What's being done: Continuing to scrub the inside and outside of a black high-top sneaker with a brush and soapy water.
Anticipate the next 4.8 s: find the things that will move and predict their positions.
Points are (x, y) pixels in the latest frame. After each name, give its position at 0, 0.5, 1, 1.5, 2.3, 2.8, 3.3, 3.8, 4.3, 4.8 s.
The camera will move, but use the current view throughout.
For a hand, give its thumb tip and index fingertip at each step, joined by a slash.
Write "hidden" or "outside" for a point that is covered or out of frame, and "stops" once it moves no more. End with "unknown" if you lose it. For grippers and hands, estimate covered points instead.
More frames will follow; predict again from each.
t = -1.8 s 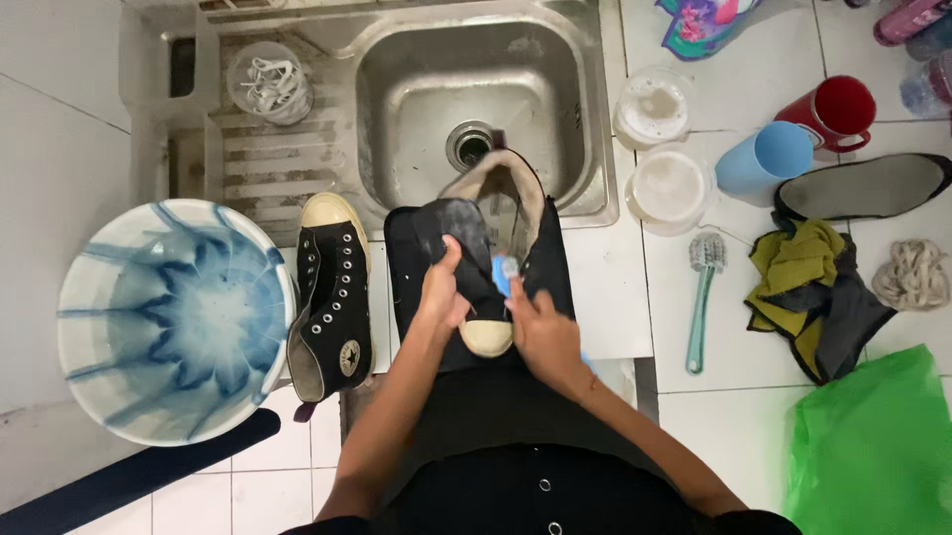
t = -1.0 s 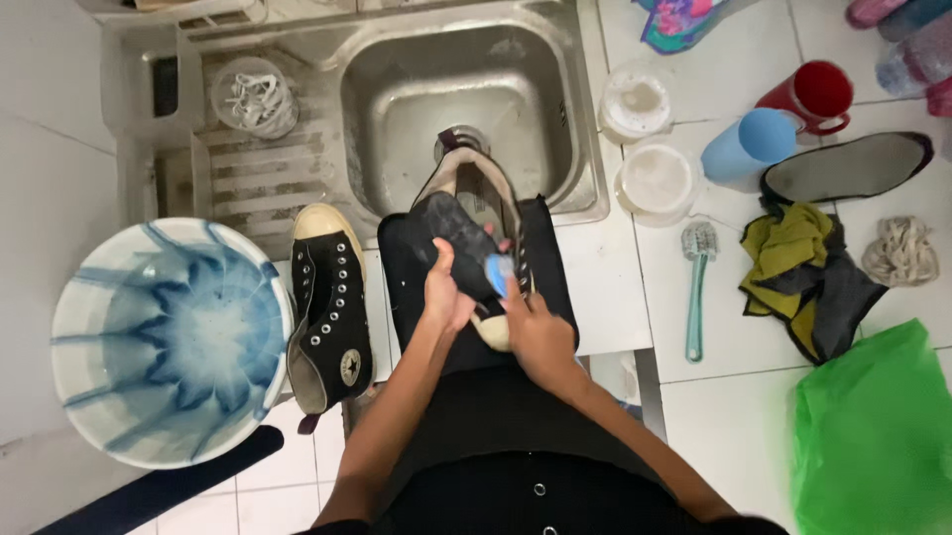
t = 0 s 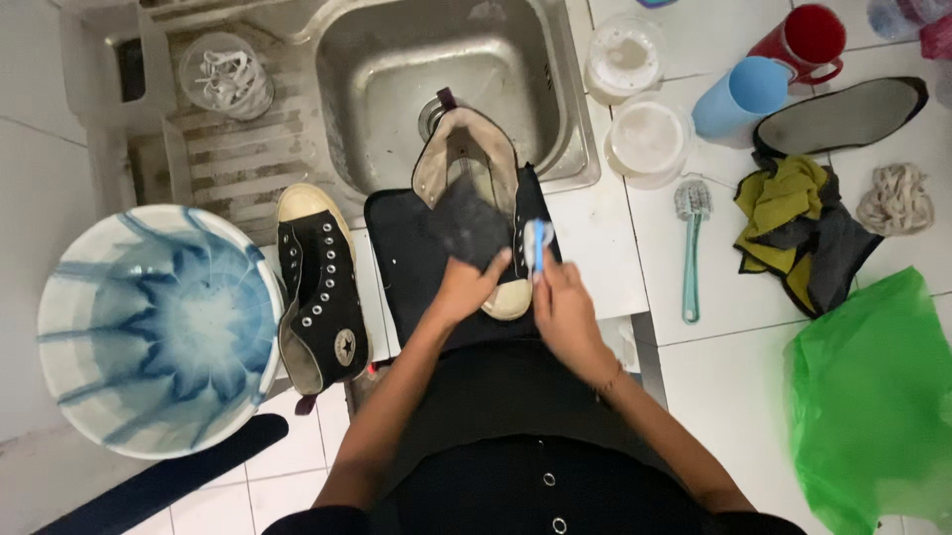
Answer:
blue long-handled brush: (558, 291) (533, 276) (541, 310) (541, 310) (499, 235) (552, 293) (540, 266) (536, 271) (539, 274) (542, 241)
left hand: (511, 263)/(500, 242) (475, 230)/(472, 230) (475, 231)/(468, 235) (464, 211)/(448, 242) (445, 214)/(452, 224) (471, 210)/(473, 203) (458, 194)/(457, 185) (451, 199)/(450, 197) (442, 198)/(451, 193) (448, 203)/(460, 195)
right hand: (544, 286)/(543, 253) (517, 266)/(517, 233) (512, 291)/(524, 265) (515, 296)/(518, 264) (469, 220)/(474, 180) (522, 280)/(521, 245) (503, 247)/(504, 217) (501, 260)/(498, 224) (505, 264)/(504, 229) (506, 228)/(503, 194)

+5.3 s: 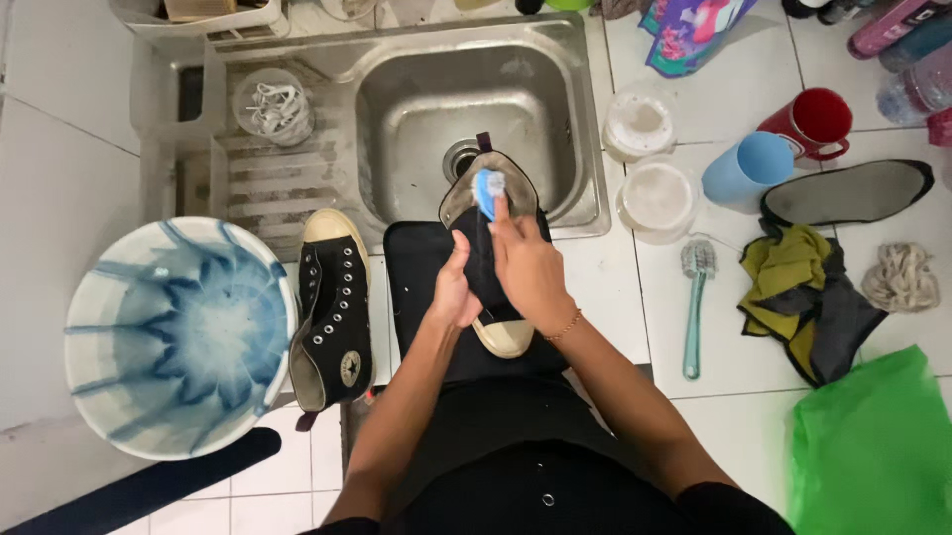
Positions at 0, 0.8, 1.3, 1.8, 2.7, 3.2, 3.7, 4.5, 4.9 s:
blue long-handled brush: (525, 253) (520, 283) (519, 299) (532, 254) (671, 142) (678, 153) (554, 346) stops
left hand: (454, 236)/(490, 227) (439, 224)/(465, 191) (429, 222)/(457, 191) (447, 221)/(474, 205) (485, 257)/(486, 280) (477, 240)/(488, 234) (473, 241)/(478, 252) (465, 233)/(477, 248) (470, 233)/(488, 242)
right hand: (495, 243)/(495, 208) (485, 269)/(487, 233) (478, 292)/(470, 259) (482, 248)/(472, 208) (628, 135)/(639, 134) (657, 148)/(654, 117) (526, 331)/(524, 299) (535, 334)/(541, 303) (532, 332)/(538, 313)

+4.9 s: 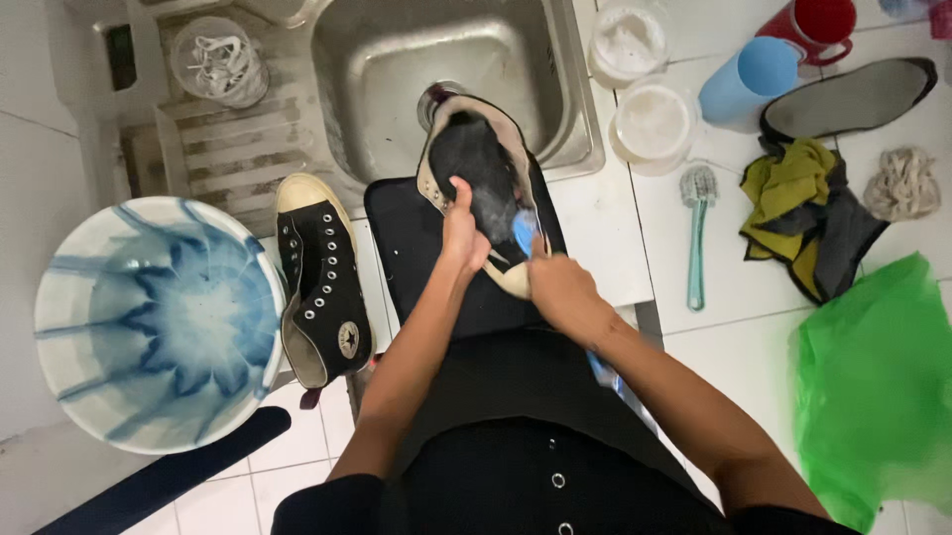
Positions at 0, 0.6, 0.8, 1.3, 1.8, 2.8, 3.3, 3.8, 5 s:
black high-top sneaker: (482, 193) (487, 190) (484, 192) (481, 189) (469, 186) (507, 209) (503, 168) (513, 218) (483, 230)
blue long-handled brush: (562, 294) (547, 273) (553, 320) (562, 311) (537, 263) (630, 285) (694, 193) outside (449, 73)
left hand: (456, 181)/(475, 189) (464, 172)/(503, 192) (453, 177)/(485, 193) (449, 177)/(468, 200) (441, 177)/(472, 190) (529, 213)/(502, 132) (434, 134)/(423, 134) (461, 289)/(452, 305) (477, 223)/(479, 226)
right hand: (532, 280)/(536, 260) (517, 255)/(519, 221) (522, 299)/(522, 271) (539, 285)/(542, 260) (506, 231)/(517, 237) (593, 257)/(623, 211) (653, 160)/(697, 94) outside (408, 88)/(379, 38)

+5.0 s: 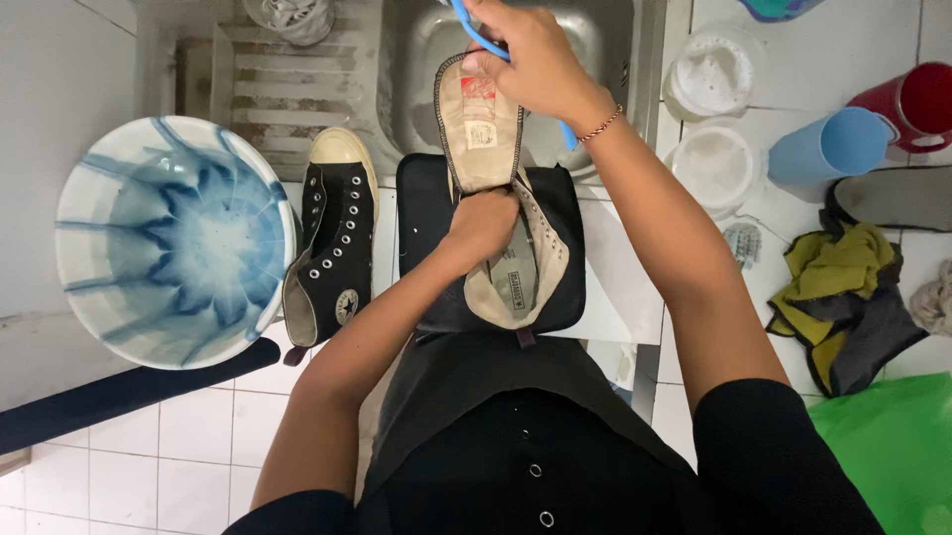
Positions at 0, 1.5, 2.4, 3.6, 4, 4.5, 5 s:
blue long-handled brush: (516, 62) (513, 47) (810, 91) (542, 42) (533, 45) (530, 47) (578, 8)
left hand: (506, 220)/(506, 222) (445, 75)/(434, 52) (470, 117)/(477, 114) (465, 149)/(480, 129) (473, 151)/(488, 129) (465, 150)/(483, 130) (454, 117)/(463, 134)
right hand: (469, 68)/(452, 8) (487, 69)/outside (760, 86)/(766, 89) (474, 59)/(503, 83) (463, 71)/(493, 96) (464, 78)/(493, 98) (504, 27)/(530, 52)

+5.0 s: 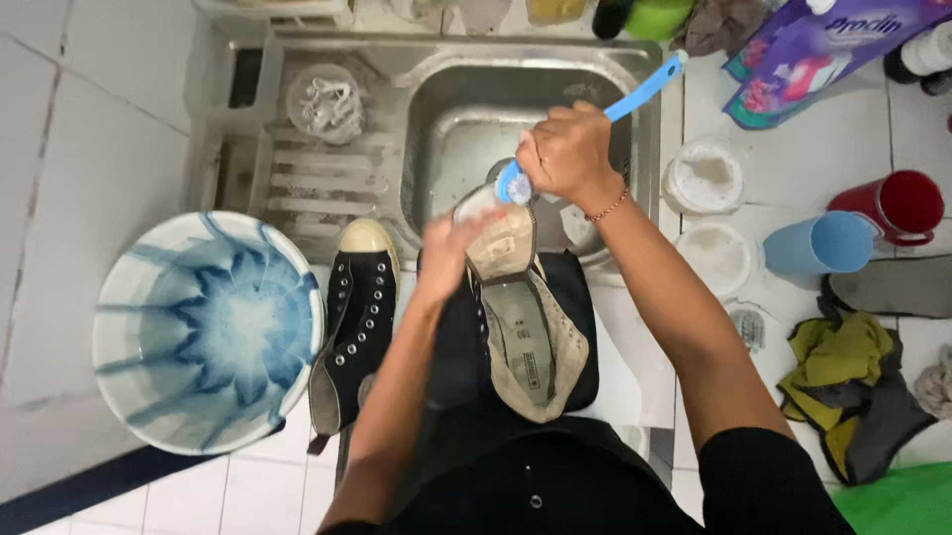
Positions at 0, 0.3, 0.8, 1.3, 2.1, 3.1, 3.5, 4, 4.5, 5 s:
blue long-handled brush: (589, 129) (579, 116) (534, 105) (522, 94) (499, 144) (588, 140) (759, 206) (777, 225) (574, 252) (572, 228)
left hand: (479, 219)/(486, 231) (475, 197)/(492, 212) (491, 194)/(506, 204) (493, 189)/(521, 203) (492, 186)/(506, 209) (465, 192)/(498, 195) (496, 196)/(507, 196) (476, 179)/(508, 180) (457, 186)/(495, 186) (469, 190)/(503, 192)
right hand: (524, 143)/(546, 161) (508, 135)/(533, 161) (471, 173)/(505, 182) (457, 181)/(500, 184) (455, 226)/(493, 220) (527, 111)/(548, 163) (708, 166)/(727, 163) (732, 177)/(741, 178) (533, 240)/(527, 205) (520, 219)/(521, 184)

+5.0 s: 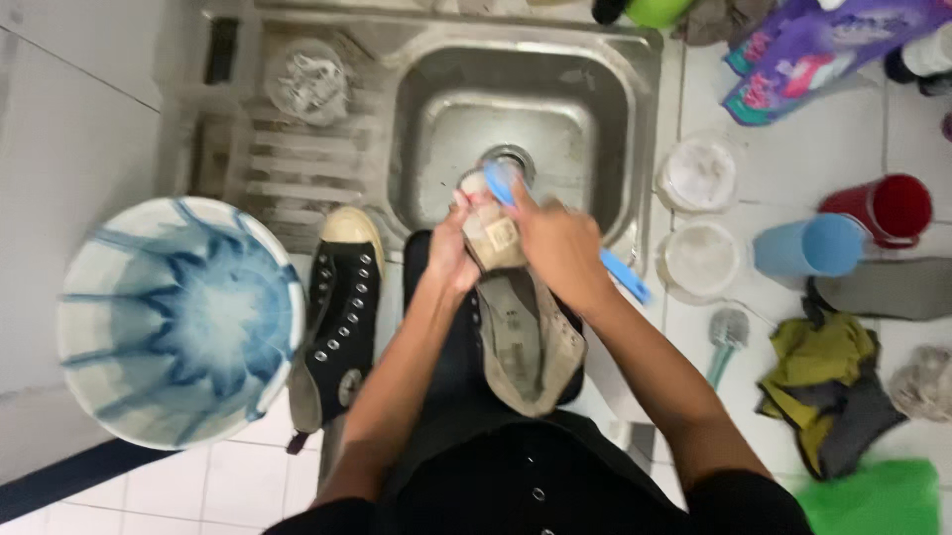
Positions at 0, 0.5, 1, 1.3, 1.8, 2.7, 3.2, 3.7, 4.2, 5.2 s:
blue long-handled brush: (565, 232) (596, 269) (569, 262) (546, 214) (555, 230) (600, 257) (767, 203) (683, 180) (574, 112) (555, 110)
left hand: (460, 188)/(495, 191) (481, 176)/(479, 171) (474, 152)/(477, 166) (472, 151)/(484, 182) (444, 155)/(461, 196) (442, 147)/(493, 160) (450, 201)/(479, 186) (453, 165)/(503, 175) (447, 179)/(486, 183) (449, 172)/(492, 173)
right hand: (512, 221)/(514, 184) (544, 256)/(546, 226) (518, 252)/(511, 220) (498, 205)/(499, 173) (508, 221)/(499, 190) (566, 256)/(568, 252) (709, 180)/(719, 186) (629, 170)/(631, 200) (490, 167)/(522, 180) (475, 173)/(506, 181)

